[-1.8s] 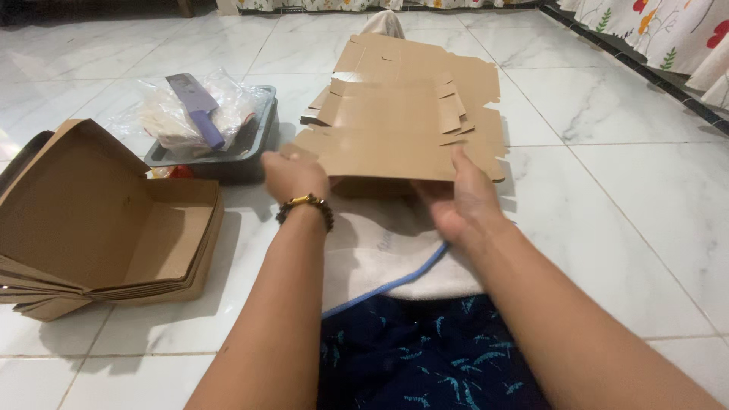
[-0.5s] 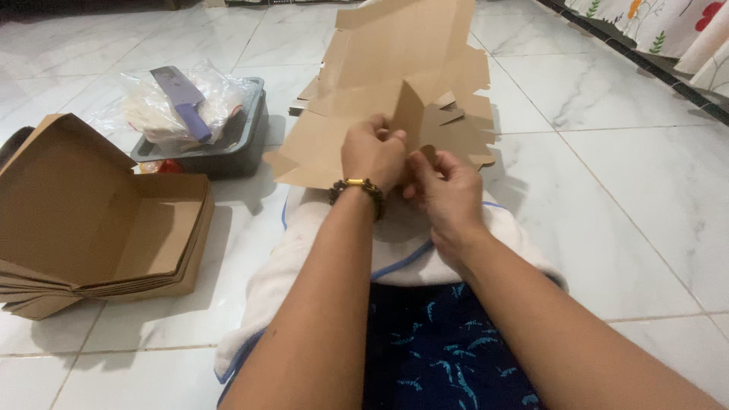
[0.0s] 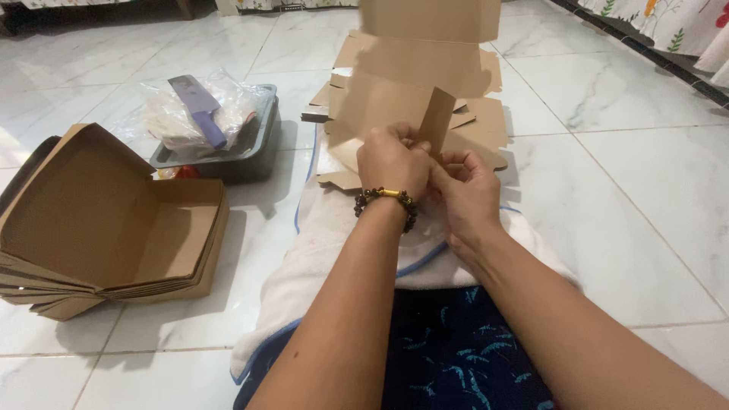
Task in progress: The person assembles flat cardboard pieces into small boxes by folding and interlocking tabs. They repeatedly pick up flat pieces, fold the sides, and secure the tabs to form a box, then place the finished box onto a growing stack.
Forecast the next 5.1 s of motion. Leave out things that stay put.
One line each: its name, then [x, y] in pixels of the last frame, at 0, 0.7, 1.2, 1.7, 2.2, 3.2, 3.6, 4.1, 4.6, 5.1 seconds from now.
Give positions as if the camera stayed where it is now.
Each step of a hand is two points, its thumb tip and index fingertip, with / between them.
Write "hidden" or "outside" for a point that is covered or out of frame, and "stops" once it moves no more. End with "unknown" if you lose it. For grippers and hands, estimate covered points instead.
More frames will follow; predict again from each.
brown cardboard folding box: [410, 80] [421, 73] [422, 74] [420, 77] [384, 80] [400, 96] [404, 97] [400, 97] [393, 105] [419, 96]
left hand: [423, 144]/[421, 135] [424, 160]/[417, 150] [423, 138]/[415, 143] [449, 143]/[440, 142] [416, 125]/[419, 99] [414, 148]/[414, 148] [416, 150]/[414, 146] [414, 148]/[421, 137] [408, 163]/[411, 149] [426, 160]/[414, 135]
right hand: [430, 161]/[439, 160] [429, 160]/[445, 157] [434, 156]/[428, 170] [461, 151]/[428, 159] [447, 146]/[422, 172] [428, 162]/[445, 144] [426, 159]/[451, 147] [445, 144]/[446, 142] [427, 169]/[427, 168] [427, 156]/[434, 167]

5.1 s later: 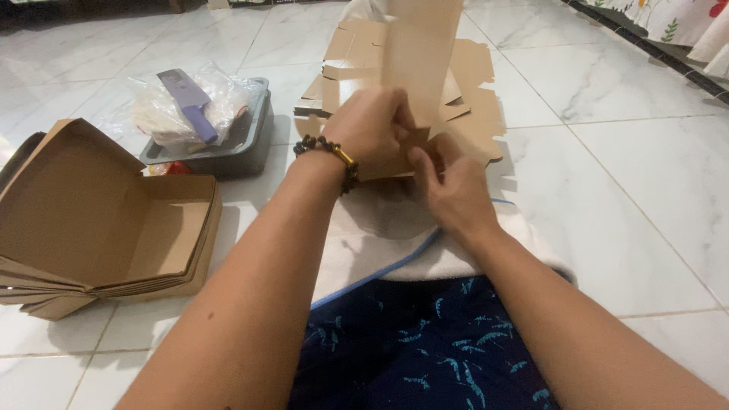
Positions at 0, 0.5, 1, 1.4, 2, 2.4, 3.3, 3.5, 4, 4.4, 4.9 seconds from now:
brown cardboard folding box: [404, 91] [407, 95] [389, 107] [380, 81] [352, 114] [363, 112] [362, 112] [358, 115] [353, 109] [379, 111] [387, 115]
left hand: [414, 156]/[401, 131] [398, 138]/[409, 134] [307, 152]/[314, 147] [386, 107]/[374, 106] [415, 108]/[416, 115] [430, 117]/[420, 108] [359, 128]/[350, 113] [367, 127]/[357, 113] [366, 141]/[359, 121] [401, 148]/[395, 129] [407, 146]/[401, 137]
right hand: [415, 152]/[423, 162] [415, 158]/[422, 181] [439, 154]/[433, 168] [393, 158]/[421, 122] [395, 167]/[441, 99] [409, 160]/[420, 98] [391, 161]/[393, 161] [407, 138]/[412, 144] [397, 149]/[395, 146] [411, 137]/[427, 136] [419, 136]/[435, 130]

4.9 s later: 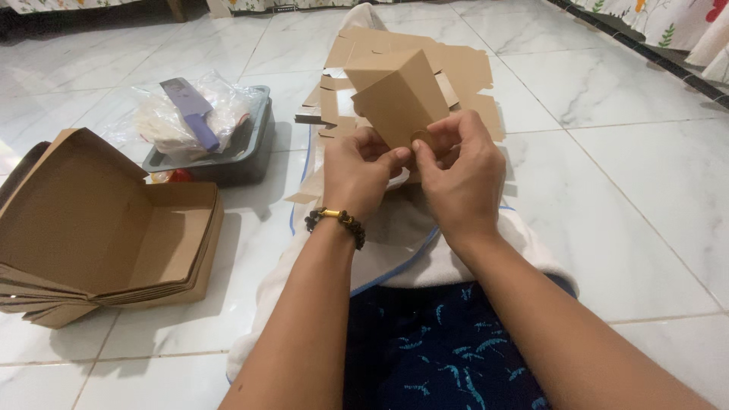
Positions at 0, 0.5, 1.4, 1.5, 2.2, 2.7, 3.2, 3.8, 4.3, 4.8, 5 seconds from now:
brown cardboard folding box: [387, 120] [387, 127] [385, 123] [382, 122] [349, 138] [350, 140] [344, 144] [357, 155] [362, 155] stops
left hand: [407, 150]/[402, 141] [403, 151]/[397, 148] [418, 133]/[411, 132] [422, 124]/[409, 109] [413, 177]/[422, 156] [421, 184]/[428, 181] [402, 162]/[397, 150] [402, 150]/[401, 143] [402, 152]/[393, 143] [412, 154]/[398, 145] [404, 149]/[396, 133]
right hand: [419, 141]/[435, 134] [425, 150]/[422, 148] [450, 133]/[427, 168] [446, 129]/[422, 164] [441, 108]/[415, 149] [466, 147]/[455, 151] [480, 108]/[441, 139] [419, 152]/[431, 121] [419, 142]/[440, 124] [419, 132]/[438, 112] [418, 134]/[433, 118]

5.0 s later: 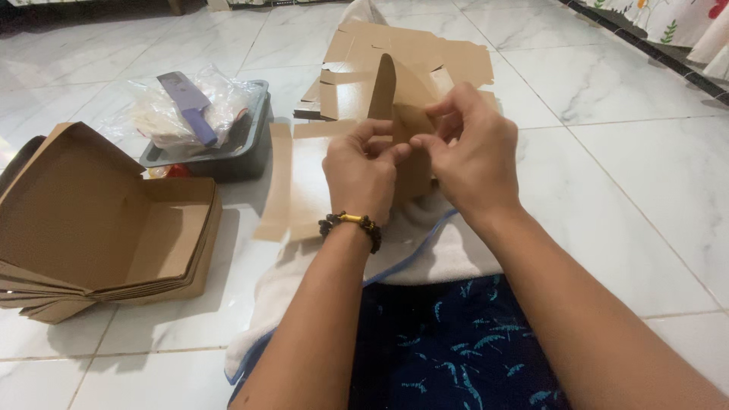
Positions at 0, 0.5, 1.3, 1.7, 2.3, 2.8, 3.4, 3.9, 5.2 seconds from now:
brown cardboard folding box: [367, 150] [356, 148] [356, 143] [365, 124] [391, 132] [417, 110] [396, 115] [357, 78] [377, 96]
left hand: [405, 147]/[397, 130] [401, 136]/[397, 142] [407, 130]/[395, 147] [323, 128]/[272, 106] [298, 145]/[306, 149] [363, 186]/[368, 160] [397, 181]/[390, 189] [408, 169]/[399, 173] [414, 171]/[409, 178]
right hand: [420, 131]/[435, 116] [429, 136]/[425, 99] [426, 135]/[419, 118] [441, 126]/[447, 107] [475, 120]/[458, 99] [420, 182]/[387, 160] [421, 163]/[416, 166] [429, 162]/[427, 162] [423, 173]/[421, 175]

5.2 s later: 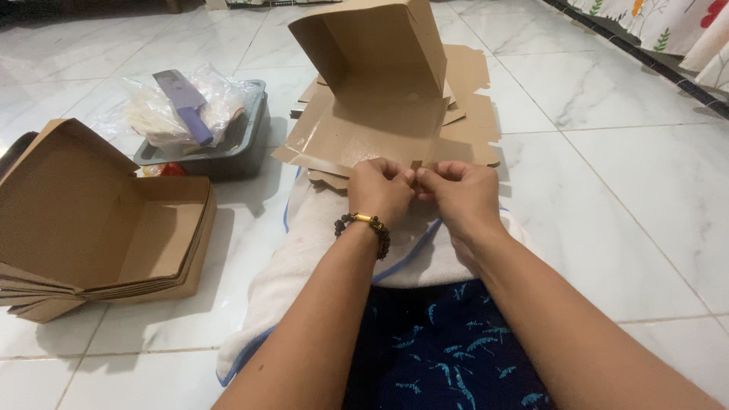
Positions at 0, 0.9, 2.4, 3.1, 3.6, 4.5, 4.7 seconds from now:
brown cardboard folding box: [374, 97] [377, 104] [344, 130] [337, 119] [360, 129] [368, 119] [372, 113]
left hand: [411, 172]/[406, 178] [410, 186]/[401, 176] [418, 172]/[401, 168] [365, 177]/[363, 172] [414, 112]/[411, 118] [401, 97]/[393, 97] [424, 103]/[417, 101]
right hand: [419, 173]/[417, 176] [415, 189]/[418, 185] [435, 174]/[437, 187] [424, 138]/[413, 141] [415, 152]/[414, 132] [432, 114]/[436, 101] [451, 110]/[450, 110]

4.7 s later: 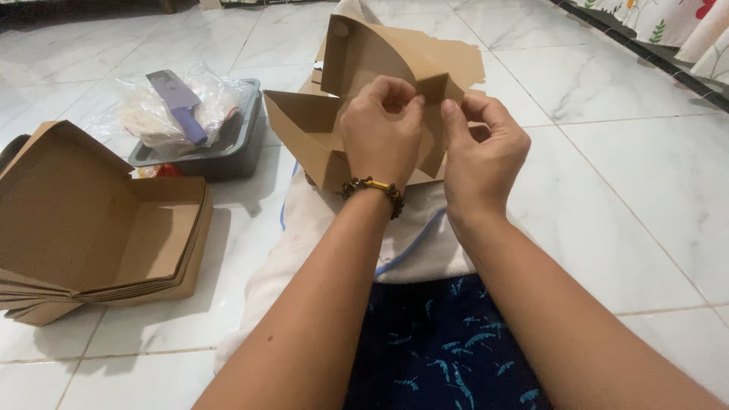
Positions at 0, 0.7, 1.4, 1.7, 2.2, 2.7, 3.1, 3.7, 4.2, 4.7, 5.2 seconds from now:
brown cardboard folding box: [364, 108] [364, 108] [365, 105] [357, 97] [343, 83] [352, 85] [379, 113] [379, 116] [387, 123] [367, 119] [387, 134]
left hand: [417, 97]/[410, 96] [433, 110]/[429, 108] [422, 95]/[419, 103] [430, 96]/[427, 100] [423, 129]/[427, 121] [422, 145]/[420, 143] [435, 146]/[428, 138] [456, 140]/[455, 145] [442, 140]/[448, 145] [399, 158]/[406, 148] [370, 201]/[342, 203]
right hand: [444, 104]/[444, 105] [448, 108]/[445, 111] [434, 110]/[436, 114] [427, 103]/[428, 106] [426, 141]/[431, 142] [429, 159]/[441, 144] [437, 146]/[423, 154] [425, 157]/[416, 167] [423, 157]/[407, 175] [444, 151]/[432, 142] [441, 188]/[454, 180]

